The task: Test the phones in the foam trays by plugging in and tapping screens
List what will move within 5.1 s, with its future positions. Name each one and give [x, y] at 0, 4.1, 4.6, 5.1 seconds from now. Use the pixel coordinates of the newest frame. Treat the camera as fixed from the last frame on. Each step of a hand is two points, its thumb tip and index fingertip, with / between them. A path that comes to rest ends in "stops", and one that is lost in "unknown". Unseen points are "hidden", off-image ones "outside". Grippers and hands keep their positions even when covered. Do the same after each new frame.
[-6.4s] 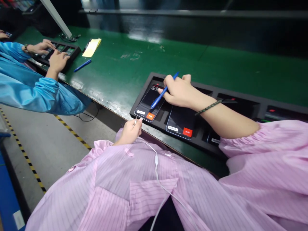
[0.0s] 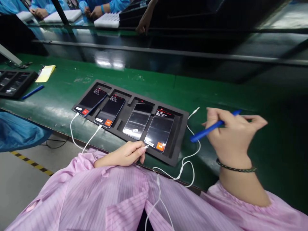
blue pen: [215, 126] [200, 133] [197, 132] [199, 131]
white USB cable: [198, 146] [179, 162] stops
left hand: [146, 148]/[141, 156] [71, 100]/[78, 100] [57, 101]/[75, 106] [65, 104]/[76, 104]
right hand: [199, 115]/[198, 116] [185, 126]/[198, 130] [186, 126]/[194, 130] [189, 126]/[202, 127]

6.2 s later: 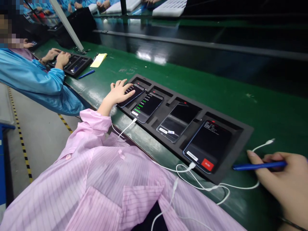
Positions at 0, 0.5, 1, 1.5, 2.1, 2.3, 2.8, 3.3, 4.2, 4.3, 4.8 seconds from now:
blue pen: [262, 166] [263, 166] [271, 165] [276, 164] [274, 163] [274, 164] [275, 163] [273, 164] [281, 166] [285, 166] [287, 167]
white USB cable: [118, 135] [117, 134] [117, 134] [118, 134] [121, 135] [122, 134] [178, 159] [182, 162] [177, 158] [169, 153] [163, 151]
left hand: [134, 91]/[132, 86] [116, 105]/[114, 107] [116, 105]/[113, 107] [119, 110]/[119, 113] [134, 120]/[131, 122] [133, 121]/[129, 124] [195, 169]/[174, 164] [192, 168]/[180, 163] [192, 166]/[175, 162] [187, 160]/[170, 159] [184, 161]/[166, 160]
right hand: [239, 149]/[272, 159] [242, 148]/[275, 161] [242, 146]/[272, 159] [246, 150]/[268, 158] [248, 152]/[268, 159] [251, 155]/[268, 159] [252, 156]/[269, 158] [251, 157]/[267, 159] [253, 156]/[272, 160] [256, 157]/[277, 161] [258, 158]/[280, 162]

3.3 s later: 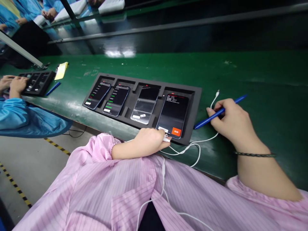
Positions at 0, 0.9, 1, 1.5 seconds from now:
blue pen: [220, 112] [226, 111] [228, 111] [229, 110]
white USB cable: [165, 139] [159, 138] [150, 136] [144, 136]
left hand: [169, 141]/[160, 140] [166, 139]/[155, 142] [159, 135]/[149, 141] [154, 138]/[143, 143]
right hand: [206, 113]/[216, 110] [208, 112]/[220, 109] [209, 111]/[223, 109] [210, 112]/[224, 109]

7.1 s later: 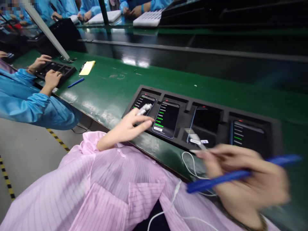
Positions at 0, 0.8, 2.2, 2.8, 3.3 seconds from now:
blue pen: [241, 175] [178, 131] [157, 105] [154, 104] [153, 101]
white USB cable: [143, 110] [96, 90] [122, 117] [124, 117] [127, 115]
white USB cable: [195, 139] [98, 90] [124, 116] [125, 115] [129, 113]
white earphone cable: [177, 189] [148, 166] stops
left hand: [151, 122]/[154, 120] [105, 96]/[103, 106] [126, 125]/[122, 131] [127, 123]/[125, 129] [128, 121]/[128, 126]
right hand: [183, 150]/[197, 162] [170, 125]/[170, 122] [149, 103]/[153, 102] [145, 102]/[150, 101] [148, 96]/[148, 98]

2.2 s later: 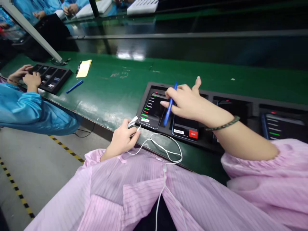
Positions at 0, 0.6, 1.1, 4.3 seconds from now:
blue pen: [170, 105] [165, 103] [164, 99] hidden
white USB cable: [132, 122] [134, 121] [137, 118] [124, 90]
white USB cable: [134, 120] [136, 119] [139, 116] [126, 81]
left hand: [139, 131]/[134, 137] [140, 128]/[137, 134] [140, 126]/[139, 130] [110, 80]/[123, 79]
right hand: [162, 103]/[165, 101] [156, 101]/[160, 100] [158, 95]/[158, 96] unknown

